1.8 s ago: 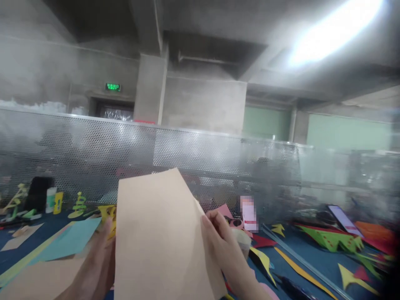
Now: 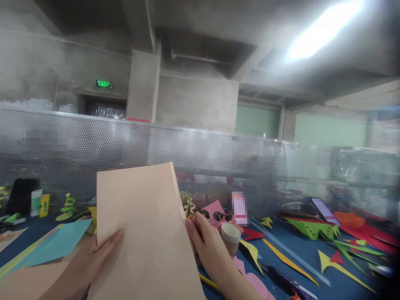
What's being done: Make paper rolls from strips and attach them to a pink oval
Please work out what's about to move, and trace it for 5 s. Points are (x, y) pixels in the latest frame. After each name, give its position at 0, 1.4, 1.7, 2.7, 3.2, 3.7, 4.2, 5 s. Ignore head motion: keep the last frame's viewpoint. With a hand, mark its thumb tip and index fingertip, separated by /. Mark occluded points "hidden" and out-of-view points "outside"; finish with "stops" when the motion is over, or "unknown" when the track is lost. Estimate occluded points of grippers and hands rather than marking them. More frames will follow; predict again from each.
peach paper sheet: (143, 238) (114, 220) (114, 222) (99, 209) (101, 212) (104, 211) (109, 214) (110, 215)
red and yellow handled scissors: (206, 279) (204, 273) (203, 273) (192, 255) (191, 254) (197, 251) (190, 259) (190, 256)
left hand: (125, 226)/(124, 214) (101, 212)/(106, 207) (100, 214)/(105, 209) (88, 208)/(87, 205) (88, 208)/(89, 206) (89, 208)/(88, 206) (95, 210)/(97, 207) (98, 211)/(101, 206)
right hand: (187, 218)/(191, 233) (221, 288)/(214, 278) (215, 291)/(214, 281) (180, 246)/(188, 278) (181, 248)/(191, 278) (185, 245)/(197, 280) (178, 248)/(189, 282) (177, 247)/(192, 280)

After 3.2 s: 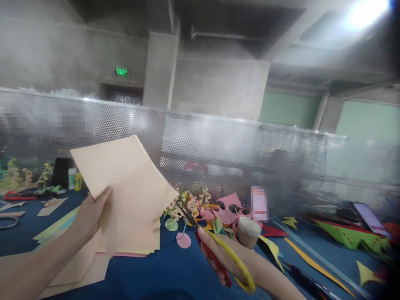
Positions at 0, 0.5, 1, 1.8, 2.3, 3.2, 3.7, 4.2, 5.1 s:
peach paper sheet: (124, 190) (126, 190) (130, 193) (132, 193) (132, 193) (139, 196) (139, 197) (142, 205) (142, 203)
left hand: (113, 186)/(113, 184) (114, 185)/(113, 184) (119, 188)/(120, 186) (122, 189)/(123, 185) (123, 188)/(124, 184) (126, 190)/(129, 185) (127, 190)/(129, 186) (130, 192)/(132, 188) (128, 191)/(131, 188)
right hand: (200, 232)/(209, 261) (204, 230)/(215, 263) (197, 232)/(207, 264) (195, 231)/(211, 263) (197, 226)/(211, 257) (200, 227)/(204, 265) (201, 228)/(201, 264) unknown

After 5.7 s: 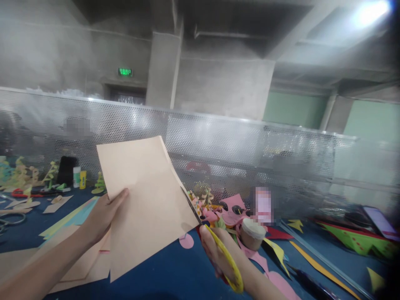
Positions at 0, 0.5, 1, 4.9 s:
peach paper sheet: (145, 202) (150, 208) (153, 212) (163, 220)
left hand: (131, 189)/(134, 185) (136, 193)/(139, 189) (137, 194)/(142, 192) (148, 208)/(155, 198)
right hand: (193, 226)/(204, 247) (201, 228)/(203, 265) (199, 223)/(206, 254) (208, 220)/(201, 241)

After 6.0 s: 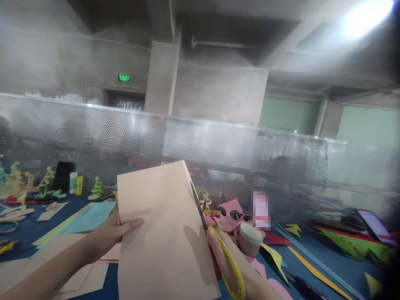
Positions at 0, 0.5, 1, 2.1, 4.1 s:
peach paper sheet: (164, 235) (164, 236) (166, 236) (167, 239) (167, 243)

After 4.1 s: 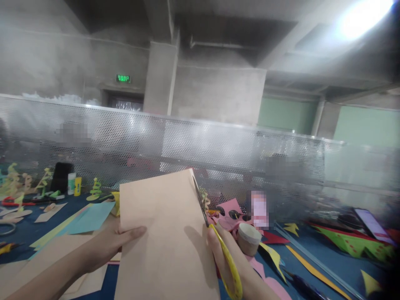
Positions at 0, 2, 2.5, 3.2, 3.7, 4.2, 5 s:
peach paper sheet: (166, 243) (133, 250) (124, 246) (113, 240) (96, 264) stops
red and yellow handled scissors: (214, 236) (207, 245) (235, 236) (225, 267) (230, 273) stops
narrow peach paper strip: hidden (190, 240) (153, 294) (153, 294) (167, 270) (174, 270) outside
left hand: (147, 225)/(154, 217) (125, 230)/(128, 235) unknown
right hand: (207, 225)/(199, 244) (193, 232)/(198, 254) (226, 206)/(225, 243) (225, 269)/(229, 263) (165, 293)/(171, 268) (183, 274)/(182, 281) (171, 271)/(169, 274)

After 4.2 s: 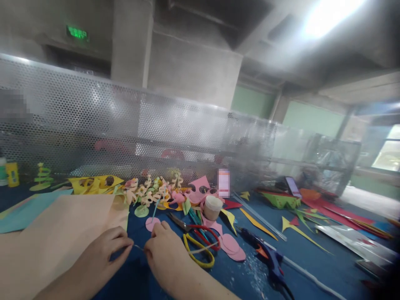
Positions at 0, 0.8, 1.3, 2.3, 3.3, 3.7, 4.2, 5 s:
narrow peach paper strip: (139, 248) (133, 283) (121, 287) (109, 294) (118, 291) (114, 297) outside outside
left hand: (133, 246)/(136, 250) (135, 251)/(136, 248) (133, 245)/(128, 242) (134, 245)/(136, 238) (138, 253)/(145, 251) (139, 255)/(142, 259) (139, 252)/(140, 251) (140, 261)/(137, 263)
right hand: (148, 250)/(148, 256) (134, 251)/(131, 254) (133, 251)/(136, 251) (137, 256)/(131, 256) (141, 247)/(136, 253) (142, 250)/(136, 245) (141, 243)/(137, 254) (139, 253)/(143, 258)

